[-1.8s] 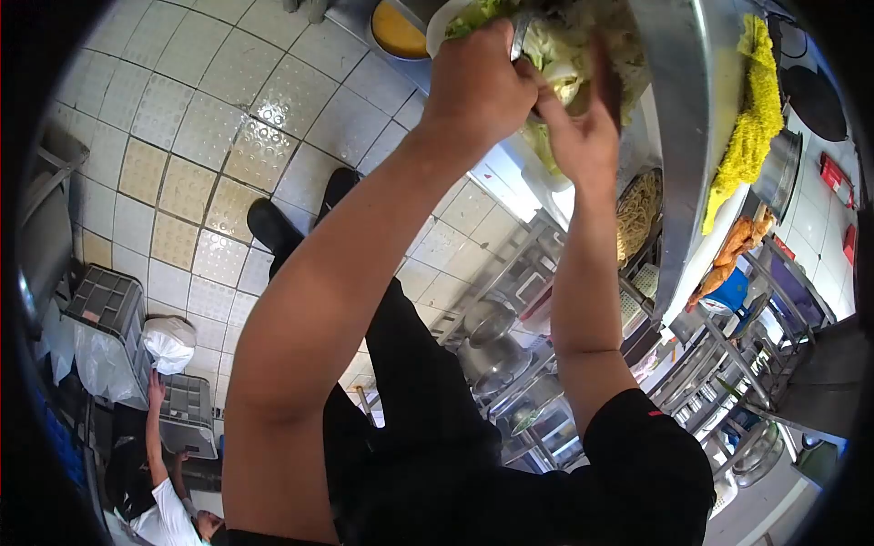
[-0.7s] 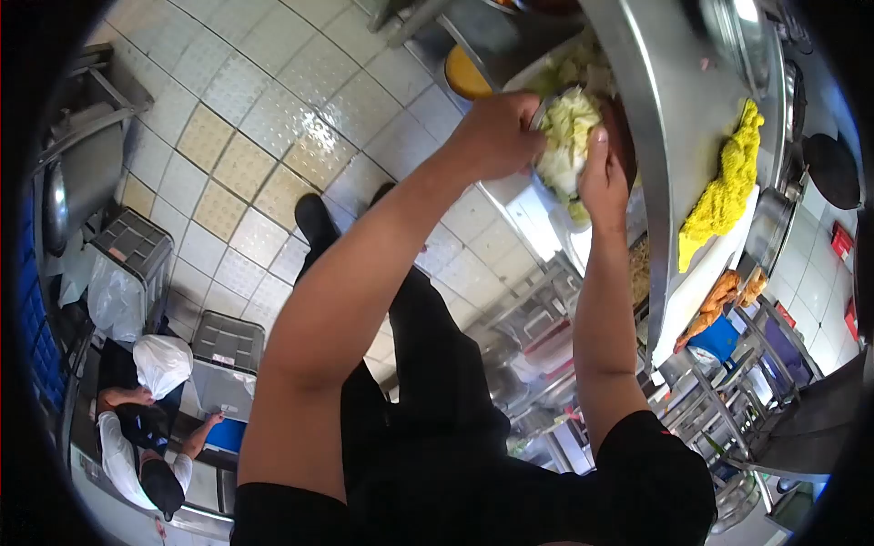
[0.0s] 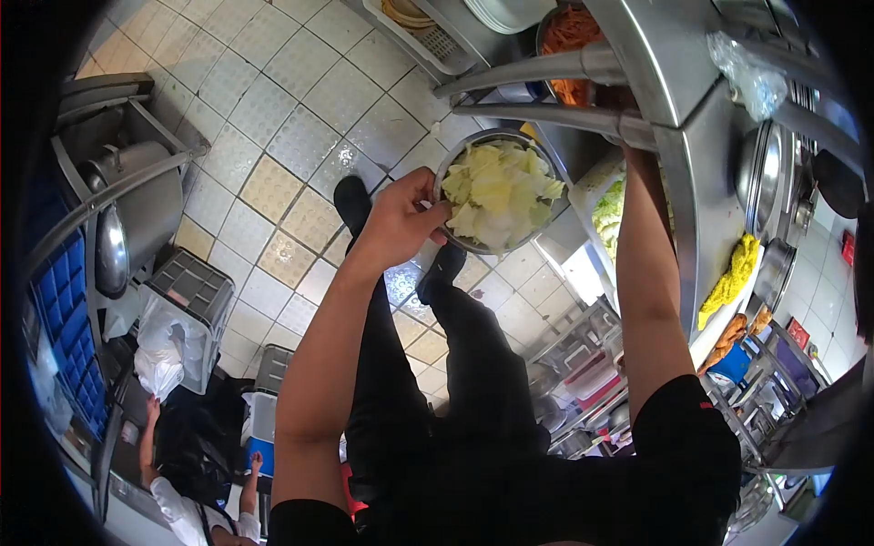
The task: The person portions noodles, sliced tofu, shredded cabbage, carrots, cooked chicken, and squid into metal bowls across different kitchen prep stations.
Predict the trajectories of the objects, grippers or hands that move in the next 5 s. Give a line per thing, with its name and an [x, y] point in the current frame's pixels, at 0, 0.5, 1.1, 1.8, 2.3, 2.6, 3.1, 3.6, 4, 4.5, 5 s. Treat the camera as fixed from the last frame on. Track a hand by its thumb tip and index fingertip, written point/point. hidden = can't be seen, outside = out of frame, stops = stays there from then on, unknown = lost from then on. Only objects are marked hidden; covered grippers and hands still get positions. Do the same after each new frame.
metal bowl of vegetables: [497, 192] [487, 152] [541, 225] hidden hidden hidden hidden hidden hidden hidden hidden
portion of chopped cabbage: [500, 192] [491, 151] [530, 220] hidden hidden hidden hidden hidden hidden hidden hidden
left hand: [451, 207]/[443, 204] [441, 165]/[432, 163] [486, 238]/[481, 235] unknown
right hand: [634, 92]/[643, 82] [645, 110]/[653, 101] [586, 265]/[592, 244] unknown

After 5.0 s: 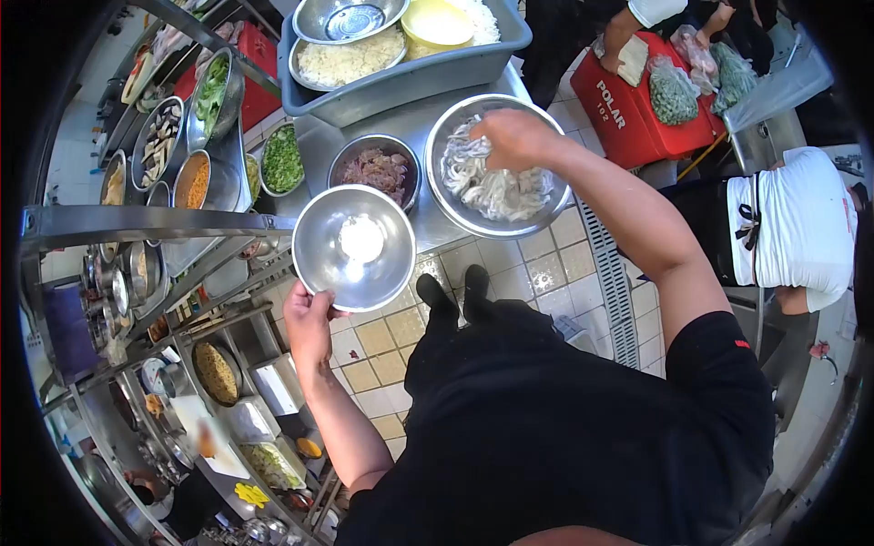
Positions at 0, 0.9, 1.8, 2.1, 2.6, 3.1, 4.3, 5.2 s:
shiny steel mixing bowl: [354, 248] [358, 253] [442, 202] [497, 158] [464, 177] [367, 226] [136, 409] [128, 402]
handful of squid strips: [489, 161] [495, 154] [619, 52] [564, 83] [465, 181] [368, 229] [140, 404] [135, 394]
left hand: [330, 290]/[331, 276] [328, 277]/[334, 269] [398, 198]/[404, 208] [449, 156]/[455, 170] [420, 183]/[429, 189] [332, 244]/[342, 240] [151, 414]/[152, 411] [139, 406]/[146, 404]
right hand: [496, 160]/[478, 137] [521, 142]/[503, 118] unknown

